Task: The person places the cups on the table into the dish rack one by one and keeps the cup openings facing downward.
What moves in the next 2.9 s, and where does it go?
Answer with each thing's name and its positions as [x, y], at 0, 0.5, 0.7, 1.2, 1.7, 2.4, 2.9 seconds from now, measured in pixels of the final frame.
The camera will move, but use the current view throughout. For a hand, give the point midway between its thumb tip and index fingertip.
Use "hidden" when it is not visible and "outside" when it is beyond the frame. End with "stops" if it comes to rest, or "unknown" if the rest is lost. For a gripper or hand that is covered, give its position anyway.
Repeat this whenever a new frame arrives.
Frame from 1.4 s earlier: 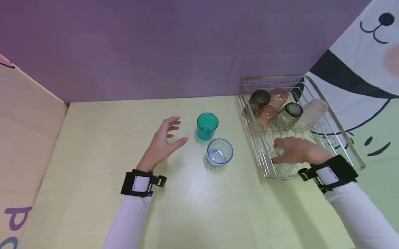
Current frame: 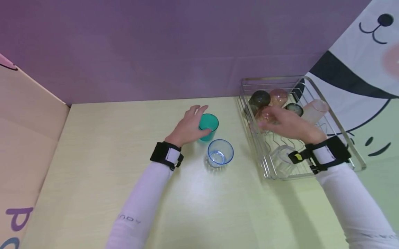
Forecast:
teal translucent cup: [209, 127] [209, 127] [211, 127] [205, 127] [199, 130] [197, 128] [201, 117]
left hand: [210, 118] [218, 120] [219, 123] [211, 128] [202, 128] [198, 126] [198, 114]
right hand: [261, 119] [257, 120] [258, 118] [258, 118] [259, 115] [259, 109] [255, 102]

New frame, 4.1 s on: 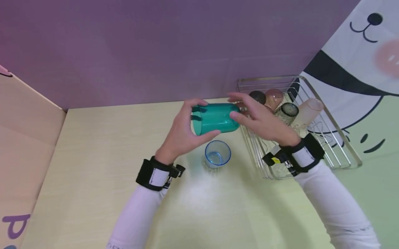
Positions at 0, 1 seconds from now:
teal translucent cup: [216, 118] [223, 122]
right hand: [230, 104] [227, 113]

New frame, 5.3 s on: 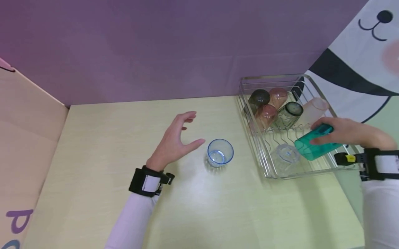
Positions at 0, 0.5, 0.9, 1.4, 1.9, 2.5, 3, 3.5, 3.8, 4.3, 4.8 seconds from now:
teal translucent cup: [317, 142] [317, 147] [315, 152] [312, 154] [312, 155] [309, 157] stops
right hand: [313, 136] [313, 140] [307, 145] [305, 147] [305, 149] [302, 151] [300, 147] [299, 143] [300, 142] [307, 135] [302, 123]

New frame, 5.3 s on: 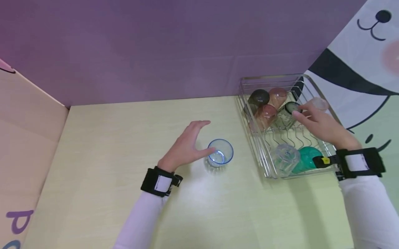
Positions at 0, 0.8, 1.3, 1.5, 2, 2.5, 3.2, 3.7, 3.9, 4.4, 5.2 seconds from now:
clear blue-tinted glass: [220, 153] [220, 153] [224, 153] [223, 153] [215, 153] [211, 155] [208, 152] [208, 144] [210, 140] [215, 134] [222, 132]
left hand: [214, 135] [233, 153] [233, 157] [230, 156] [222, 155] [214, 155] [210, 151] [209, 143] [211, 139] [214, 133] [219, 130]
right hand: [296, 111] [288, 109] [288, 110] [288, 110] [289, 110] [289, 109] [287, 108] [283, 107] [281, 107] [275, 106] [254, 111]

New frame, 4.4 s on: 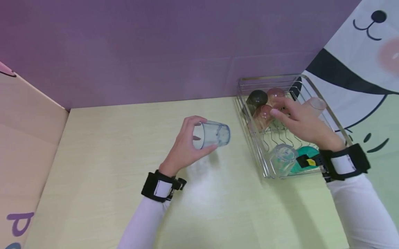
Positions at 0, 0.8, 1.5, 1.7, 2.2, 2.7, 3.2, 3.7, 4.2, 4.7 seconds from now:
clear blue-tinted glass: [211, 135] [218, 133] [224, 131] [224, 131] [225, 132] [225, 131] [225, 132] [226, 131] [240, 124] [257, 118]
left hand: [212, 133] [216, 131] [220, 129] [220, 129] [222, 130] [221, 132] [221, 132] [220, 132] [211, 127] [206, 126]
right hand: [272, 106] [251, 112] [236, 118] [234, 118] [232, 120] [231, 120] [228, 125] [228, 124] [240, 117] [258, 111]

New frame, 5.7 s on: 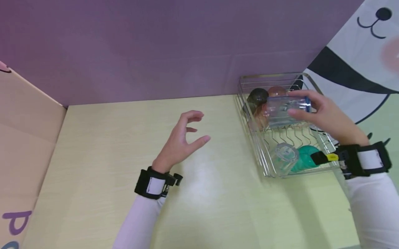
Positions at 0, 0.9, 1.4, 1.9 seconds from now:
clear blue-tinted glass: [288, 111] [309, 113] [320, 121] [327, 126]
right hand: [290, 103] [309, 104] [319, 111] [328, 116]

